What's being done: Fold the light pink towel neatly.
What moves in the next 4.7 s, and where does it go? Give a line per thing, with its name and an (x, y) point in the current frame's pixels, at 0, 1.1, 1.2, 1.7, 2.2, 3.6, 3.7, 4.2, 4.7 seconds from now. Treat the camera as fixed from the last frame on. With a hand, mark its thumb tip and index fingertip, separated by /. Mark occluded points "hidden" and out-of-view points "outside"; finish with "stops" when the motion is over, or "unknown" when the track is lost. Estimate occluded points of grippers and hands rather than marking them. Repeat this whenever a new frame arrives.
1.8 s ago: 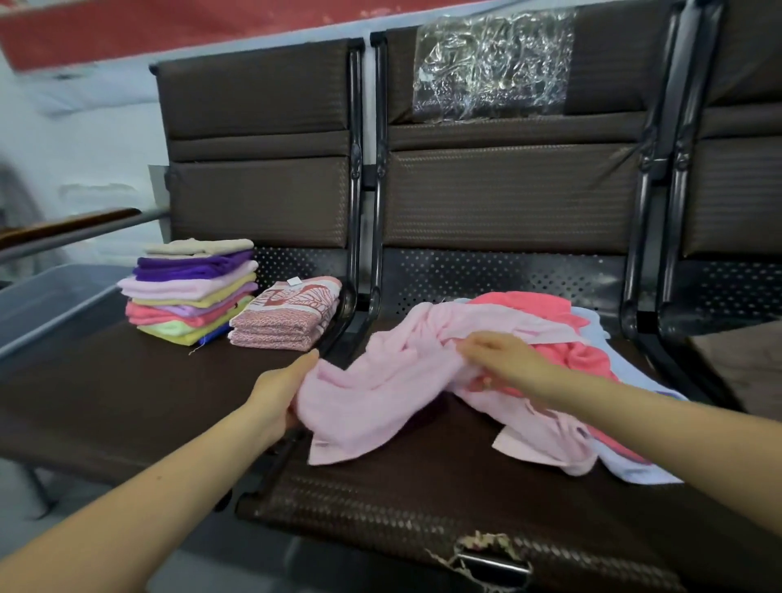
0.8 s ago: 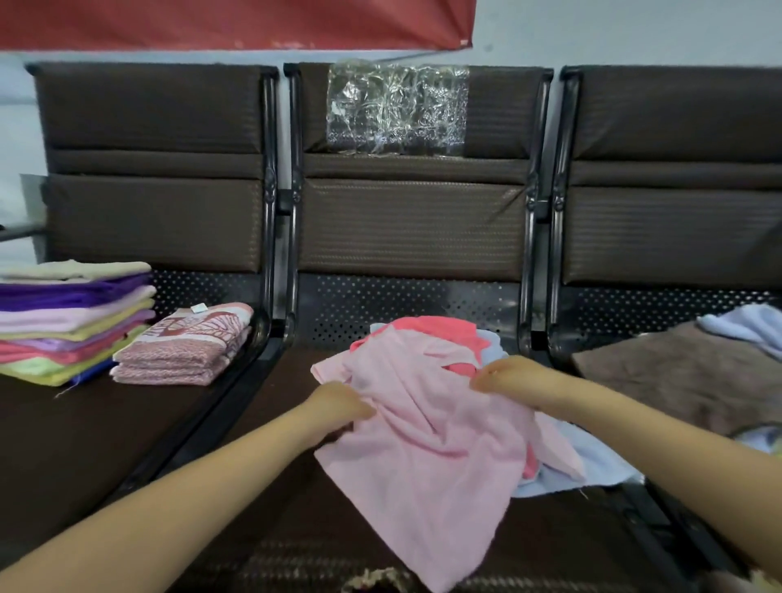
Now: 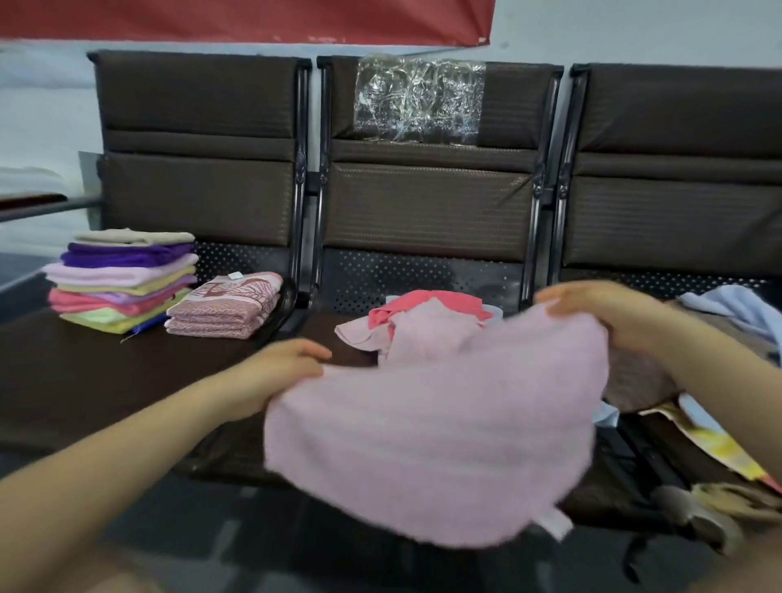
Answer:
light pink towel: (440, 428) (441, 392) (441, 393) (452, 420) (457, 406) (437, 362) (439, 366) (448, 429) (442, 430)
left hand: (322, 370)/(335, 357) (367, 287)/(369, 306) (365, 293)/(374, 307) (383, 359)/(365, 380) (426, 317)/(424, 342) (324, 263)/(327, 279) (335, 271)/(339, 275) (411, 333)/(417, 337) (417, 454)/(400, 447)
right hand: (545, 310)/(530, 299) (448, 266)/(443, 275) (457, 263)/(457, 271) (455, 342)/(467, 349) (457, 304)/(464, 315) (504, 244)/(496, 253) (506, 261)/(504, 256) (491, 315)/(499, 306) (448, 401)/(451, 401)

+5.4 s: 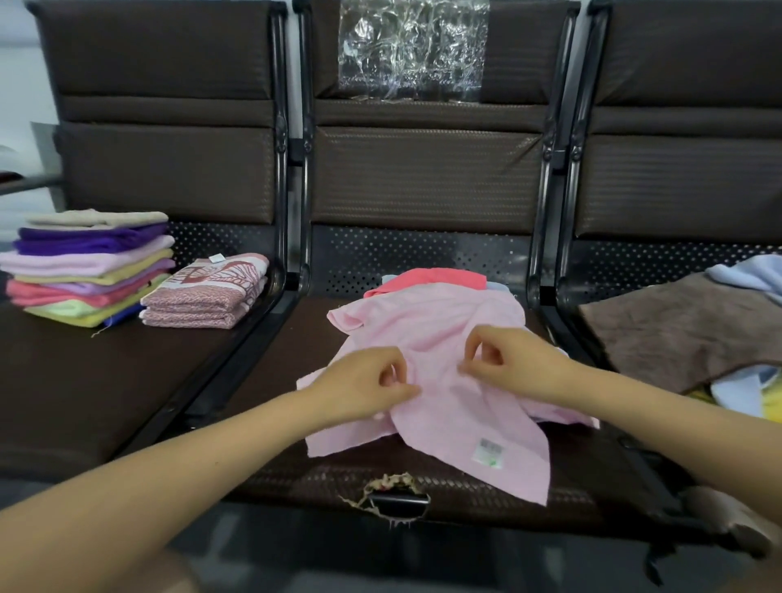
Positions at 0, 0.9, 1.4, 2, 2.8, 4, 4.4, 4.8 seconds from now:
light pink towel: (440, 385) (447, 357) (451, 358) (457, 359) (467, 412) (455, 399) stops
left hand: (416, 388)/(400, 380) (400, 321)/(373, 337) (384, 321)/(349, 333) (383, 312)/(378, 330) (390, 394)/(376, 401) (386, 353)/(376, 359) (362, 359)/(360, 358) (344, 354)/(340, 361)
right hand: (459, 366)/(470, 358) (473, 318)/(494, 335) (504, 312)/(506, 327) (499, 290)/(502, 307) (538, 400)/(553, 417) (520, 334)/(547, 339) (519, 338)/(546, 344) (529, 341)/(544, 347)

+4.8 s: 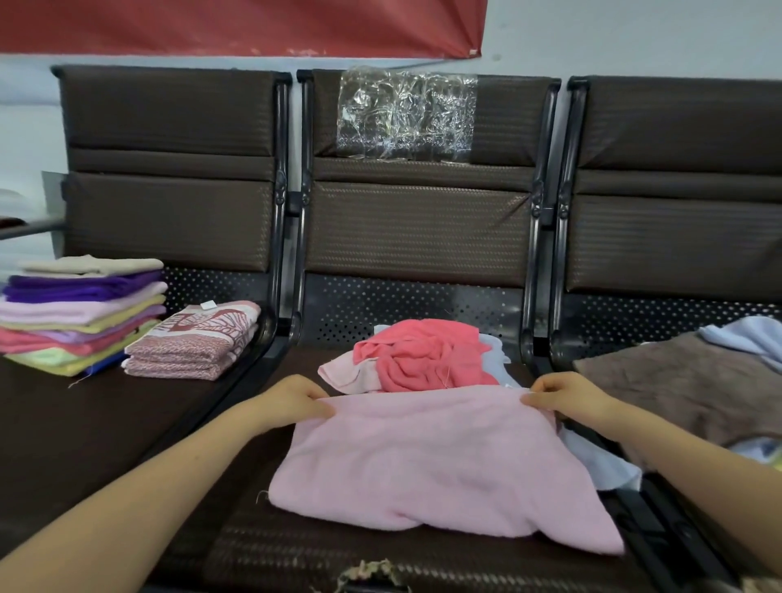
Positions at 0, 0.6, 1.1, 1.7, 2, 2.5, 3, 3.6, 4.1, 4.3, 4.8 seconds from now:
light pink towel: (440, 462) (436, 368) (386, 281) (402, 452) (402, 455) (405, 474) (401, 477) (397, 462) (384, 469) (381, 472) (400, 449)
left hand: (328, 413)/(325, 420) (290, 260)/(301, 264) (181, 104)/(212, 105) (295, 332)/(294, 349) (290, 343)/(290, 352) (304, 358)/(306, 355) (351, 477)/(359, 489) (275, 498)/(267, 470) (234, 526)/(238, 488) (247, 510)/(250, 468) (372, 481)/(377, 480)
right hand: (521, 402)/(536, 409) (560, 252)/(539, 252) (574, 101)/(557, 138) (507, 347)/(525, 354) (491, 339)/(494, 340) (492, 348)/(488, 347) (423, 495)/(422, 497) (416, 548)/(415, 539) outside/(386, 527) (404, 565)/(408, 558) (390, 513)/(406, 508)

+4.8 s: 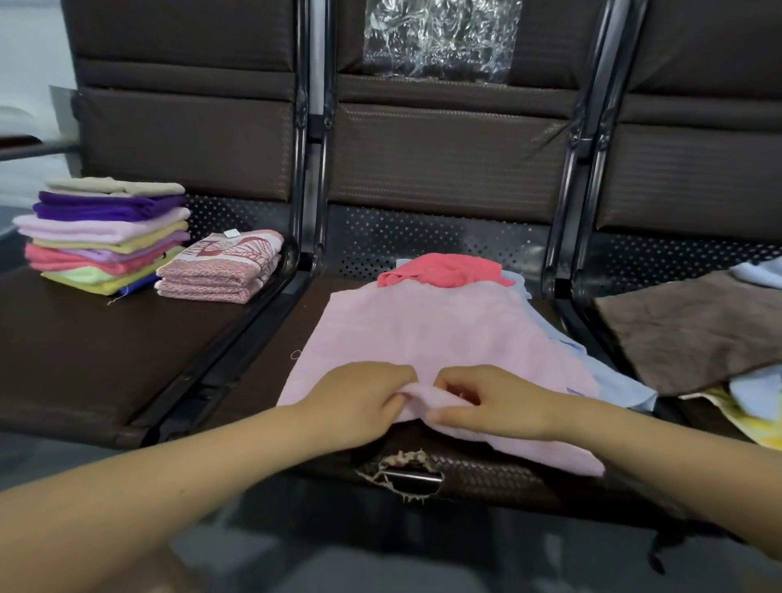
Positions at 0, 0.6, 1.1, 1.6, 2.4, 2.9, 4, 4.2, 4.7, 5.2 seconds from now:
light pink towel: (434, 361) (438, 343) (453, 366) (437, 409) (426, 383) (430, 378) (390, 370) (361, 374) (347, 375) (351, 367)
left hand: (408, 387)/(410, 388) (379, 342)/(337, 336) (347, 370)/(344, 365) (321, 345)/(298, 366) (307, 330)/(319, 324) (312, 351)/(298, 365) (281, 342)/(289, 330) (274, 337)/(287, 339) (301, 342)/(286, 359) (330, 311)/(318, 319)
right hand: (426, 414)/(439, 410) (509, 328)/(529, 343) (544, 365)/(529, 383) (521, 355)/(529, 364) (503, 334)/(510, 328) (537, 360)/(554, 382) (451, 287)/(446, 292) (362, 302)/(360, 300) (384, 309)/(385, 318) (410, 359)/(420, 380)

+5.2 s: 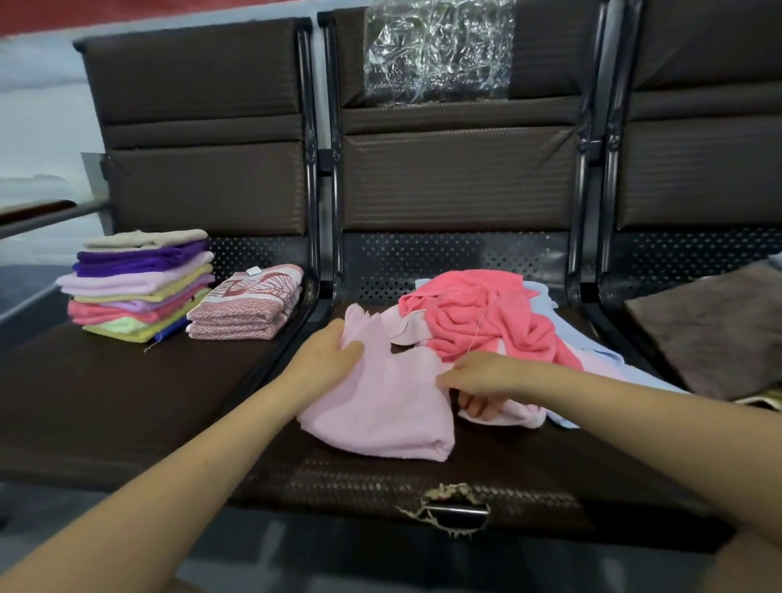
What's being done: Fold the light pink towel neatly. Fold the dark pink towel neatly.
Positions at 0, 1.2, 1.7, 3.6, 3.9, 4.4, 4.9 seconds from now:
light pink towel: (381, 397) (393, 388) (349, 291) (250, 281) stops
dark pink towel: (486, 318) (486, 318) (486, 318) (486, 318) (501, 309) (513, 281) (450, 334)
left hand: (355, 343)/(345, 351) (341, 359)/(340, 375) (311, 285)/(334, 292) unknown
right hand: (440, 384)/(452, 404) (405, 345)/(405, 353) (364, 251)/(361, 265) (547, 301)/(543, 310) (512, 325)/(533, 338) (545, 250)/(534, 248) (467, 368)/(487, 382)

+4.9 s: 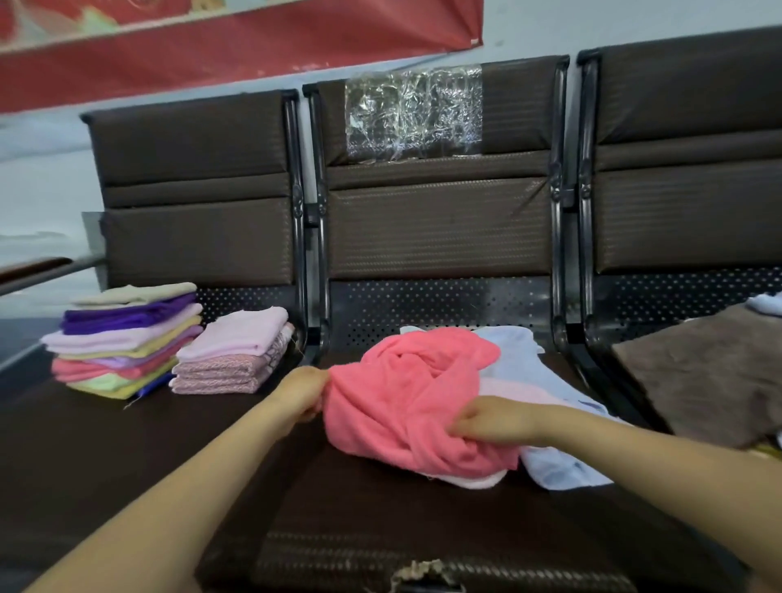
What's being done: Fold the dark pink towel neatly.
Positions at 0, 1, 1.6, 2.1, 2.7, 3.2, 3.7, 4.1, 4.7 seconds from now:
dark pink towel: (415, 397) (406, 363) (421, 438) (434, 450) (441, 492) (455, 463) (432, 450) (444, 472) (438, 463)
left hand: (327, 377)/(329, 386) (310, 320)/(324, 318) (344, 427)/(348, 425) (325, 441)/(339, 455) (352, 383)/(340, 404) (392, 352)/(376, 369) (333, 313)/(338, 325) (359, 375)/(336, 390) (381, 374)/(382, 392)
right hand: (445, 426)/(464, 441) (500, 302)/(487, 316) (484, 397)/(488, 401) (545, 389)/(534, 399) (511, 371)/(534, 387) (445, 383)/(460, 382) (500, 307)/(489, 308) (507, 376)/(512, 387) (412, 367)/(423, 386)

